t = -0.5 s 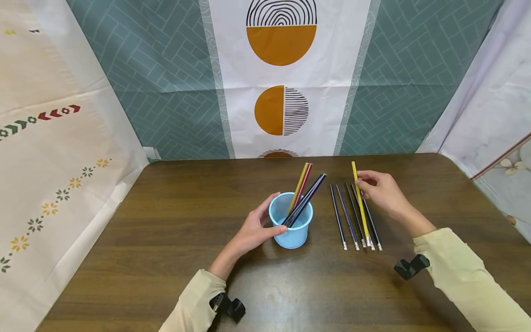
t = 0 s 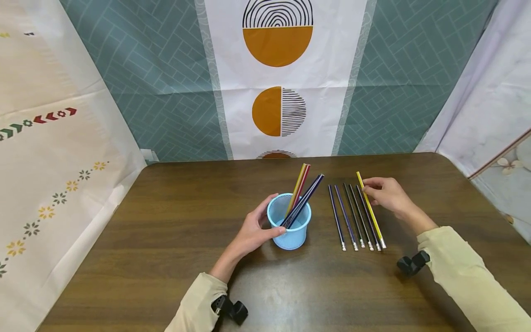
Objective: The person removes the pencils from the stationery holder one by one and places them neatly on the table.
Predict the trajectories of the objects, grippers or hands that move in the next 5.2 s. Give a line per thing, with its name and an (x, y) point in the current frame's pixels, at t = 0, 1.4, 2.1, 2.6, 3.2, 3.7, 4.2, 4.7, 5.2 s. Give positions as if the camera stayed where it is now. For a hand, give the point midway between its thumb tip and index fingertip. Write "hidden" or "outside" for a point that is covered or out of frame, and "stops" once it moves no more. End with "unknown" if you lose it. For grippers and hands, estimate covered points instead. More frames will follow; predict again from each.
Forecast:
right hand: (361, 187) (366, 195) (361, 190) (342, 191) (323, 194) (313, 198) (305, 202) (303, 202) (307, 202)

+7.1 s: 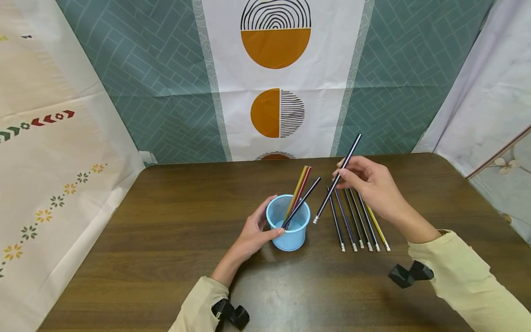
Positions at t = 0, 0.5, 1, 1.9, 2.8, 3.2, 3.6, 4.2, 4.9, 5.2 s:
dark blue striped pencil: (338, 179) (346, 182) (358, 185) (380, 202) (383, 213) (384, 215) (383, 217) (384, 218) (382, 214) (382, 214)
right hand: (337, 171) (343, 172) (353, 172) (371, 186) (375, 198) (374, 201) (373, 201) (376, 198) (366, 192) (358, 190)

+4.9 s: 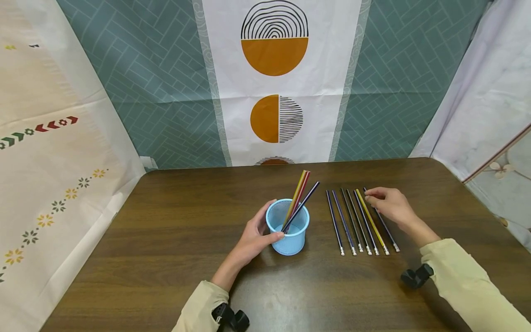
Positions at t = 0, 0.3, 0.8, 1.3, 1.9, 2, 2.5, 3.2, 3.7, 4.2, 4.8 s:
dark blue striped pencil: (300, 207) (300, 207) (300, 207) (300, 207) (300, 207) (300, 207) (302, 207) (306, 205) (313, 199) (315, 188) (324, 175)
right hand: (364, 196) (356, 193) (332, 198) (314, 203) (303, 202) (302, 202) (300, 202) (305, 200) (311, 191) (315, 175) (317, 155)

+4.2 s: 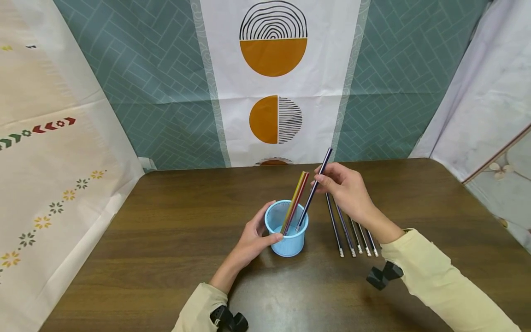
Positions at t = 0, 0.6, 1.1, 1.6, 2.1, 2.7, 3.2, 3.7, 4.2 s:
dark blue striped pencil: (314, 189) (323, 176) (333, 177) (348, 187) (364, 197) (381, 207) (392, 214) (398, 220) (397, 221)
right hand: (314, 177) (316, 156) (325, 154) (338, 164) (352, 175) (368, 185) (378, 192) (383, 200) (382, 201)

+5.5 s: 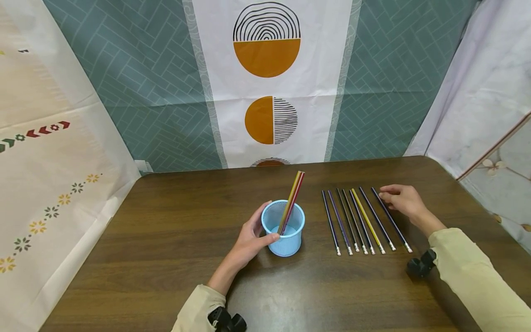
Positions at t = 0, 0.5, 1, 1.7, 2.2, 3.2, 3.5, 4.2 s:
right hand: (378, 193) (365, 186) (343, 190) (313, 196) (297, 196) (290, 199) (291, 199) (295, 194)

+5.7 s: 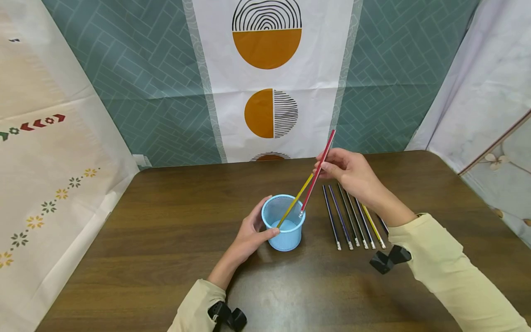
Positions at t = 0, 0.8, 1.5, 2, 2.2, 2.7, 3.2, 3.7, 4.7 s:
red pencil: (318, 173) (337, 166) (358, 172) (369, 179) (375, 182) (390, 189) (399, 198) (401, 207) (401, 212)
right hand: (317, 164) (335, 155) (352, 158) (362, 163) (366, 167) (380, 173) (389, 183) (392, 192) (392, 195)

